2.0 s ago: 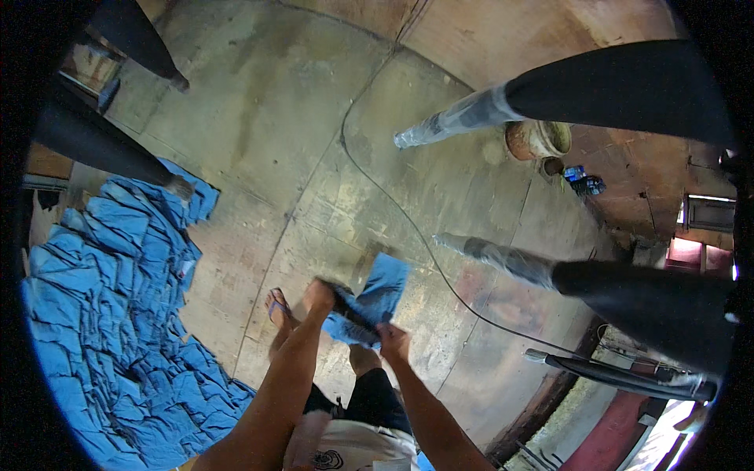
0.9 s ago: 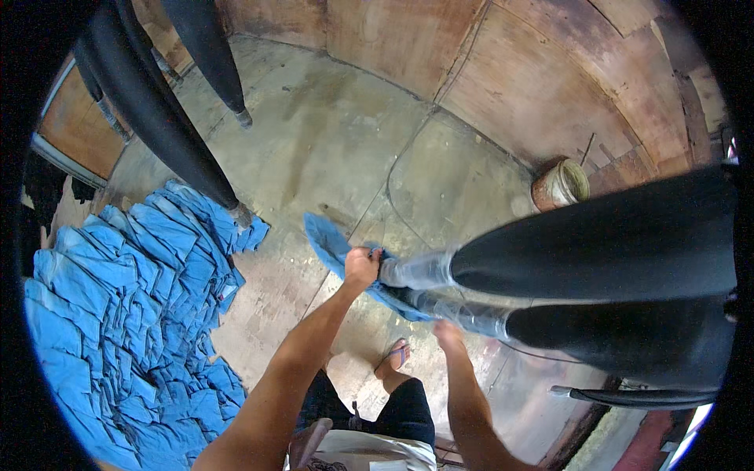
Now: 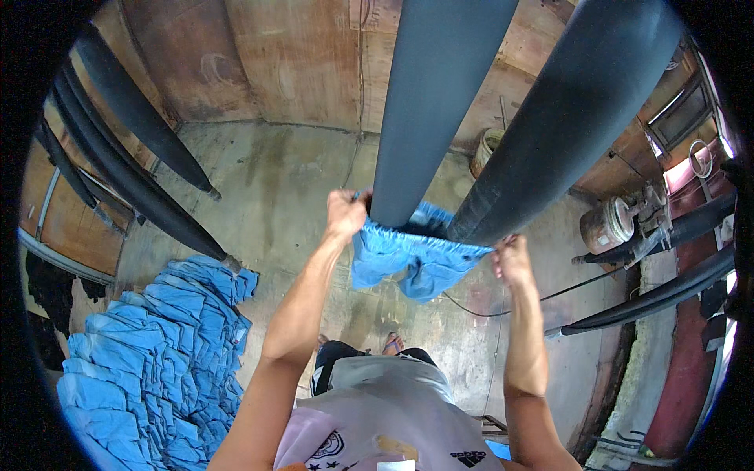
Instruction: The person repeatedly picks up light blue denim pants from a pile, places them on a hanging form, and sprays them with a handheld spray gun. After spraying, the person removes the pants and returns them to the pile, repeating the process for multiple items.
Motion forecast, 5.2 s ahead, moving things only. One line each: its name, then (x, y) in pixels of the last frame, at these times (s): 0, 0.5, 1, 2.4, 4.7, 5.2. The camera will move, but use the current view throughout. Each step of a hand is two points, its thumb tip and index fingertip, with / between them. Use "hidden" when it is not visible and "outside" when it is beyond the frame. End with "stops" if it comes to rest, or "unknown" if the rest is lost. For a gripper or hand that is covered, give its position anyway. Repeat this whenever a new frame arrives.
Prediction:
light blue denim pants: (415, 257) (408, 242) (404, 243) (539, 23) (536, 27) (515, 32)
black two-legged inflatable form: (489, 130) (489, 130) (489, 130) (489, 130) (521, 29) (495, 27)
left hand: (368, 194)/(366, 207) (380, 170)/(376, 189) (379, 173)/(378, 191) unknown
right hand: (492, 242)/(492, 249) (491, 211)/(479, 229) (478, 222)/(472, 227) unknown

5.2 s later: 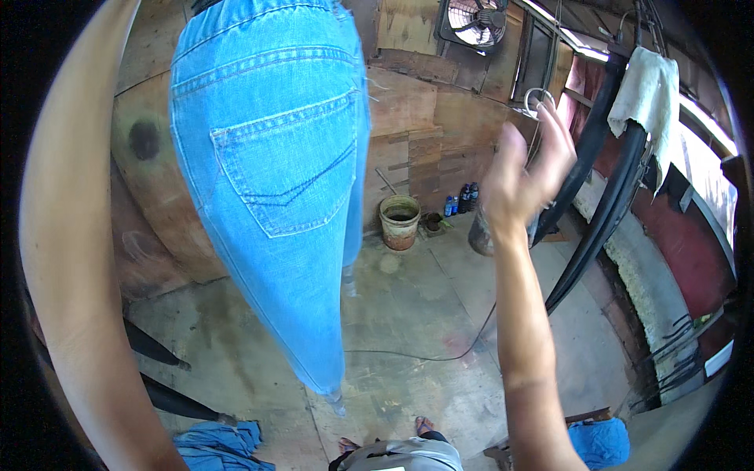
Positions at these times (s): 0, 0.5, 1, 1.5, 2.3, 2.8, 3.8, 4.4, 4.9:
light blue denim pants: (293, 148) (281, 165) (269, 183) (292, 188) (276, 180) (283, 174) (290, 191) (267, 185) (294, 193)
spray gun with canister: (483, 233) (510, 217) (553, 234) (471, 307) (451, 307) (458, 332) (378, 336) (395, 391) (458, 375)
black two-legged inflatable form: (293, 136) (279, 152) (265, 168) (289, 166) (273, 165) (280, 159) (291, 176) (266, 170) (290, 177)
right hand: (511, 128)/(539, 109) (524, 211)/(518, 200) (577, 204)/(562, 197) (490, 295)/(480, 280) (460, 292)/(452, 292) (451, 313)/(446, 303) (379, 351)/(375, 322) (385, 383)/(385, 379) (458, 364)/(451, 346)

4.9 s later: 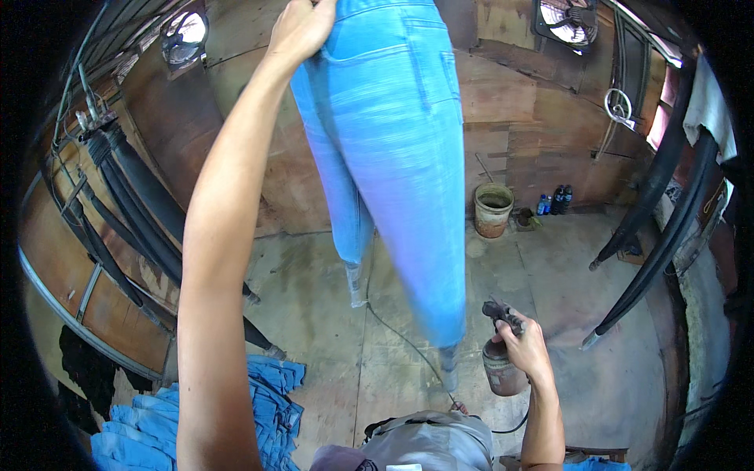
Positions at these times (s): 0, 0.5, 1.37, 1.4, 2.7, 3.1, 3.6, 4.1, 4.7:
light blue denim pants: (389, 141) (378, 147) (391, 122) (391, 123) (399, 130) (398, 132) (392, 129) (401, 124) (382, 145)
spray gun with canister: (503, 346) (589, 182) (527, 255) (523, 265) (450, 288) (436, 229) (457, 211) (439, 340) (533, 324)
black two-legged inflatable form: (386, 130) (383, 127) (391, 110) (392, 110) (393, 119) (391, 122) (384, 119) (392, 105) (390, 106)
left hand: outside/(318, 0) outside/(322, 4) (324, 3)/(329, 17) (323, 4)/(329, 18) outside/(291, 7) outside/(285, 2) outside/(328, 10) (333, 13)/(310, 35) outside
right hand: (502, 324)/(501, 307) (609, 185)/(598, 153) (534, 221)/(529, 220) (520, 232)/(517, 223) (449, 260)/(450, 239) (443, 245)/(454, 196) (489, 214)/(479, 181) (431, 321)/(428, 317) (532, 311)/(534, 290)

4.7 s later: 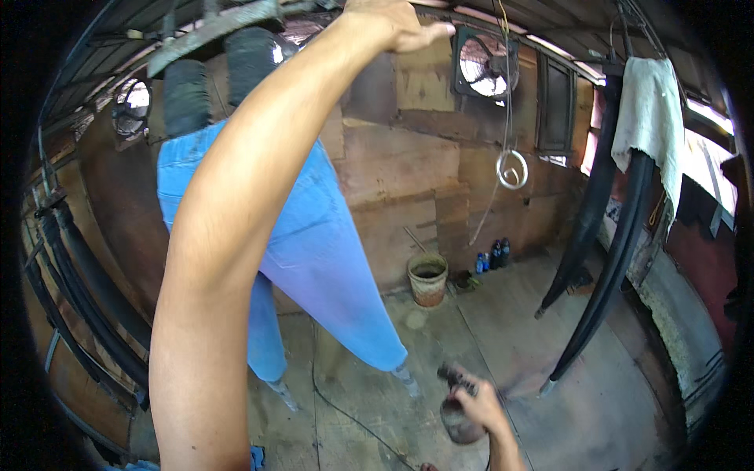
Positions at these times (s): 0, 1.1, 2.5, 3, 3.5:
light blue denim pants: (295, 241) (274, 237) (332, 216) (317, 231) (320, 226)
spray gun with canister: (461, 404) (486, 280) (498, 275) stops
black two-legged inflatable form: (277, 218) (281, 195) stops
left hand: (439, 29)/outside (405, 367)/(405, 368) (284, 347)/(288, 352) (288, 380)/(294, 383) (298, 362)/(303, 367)
right hand: (457, 392)/(457, 370) (504, 277)/(516, 265) (420, 352)/(418, 348) (416, 366)/(413, 365) (405, 336)/(404, 335)

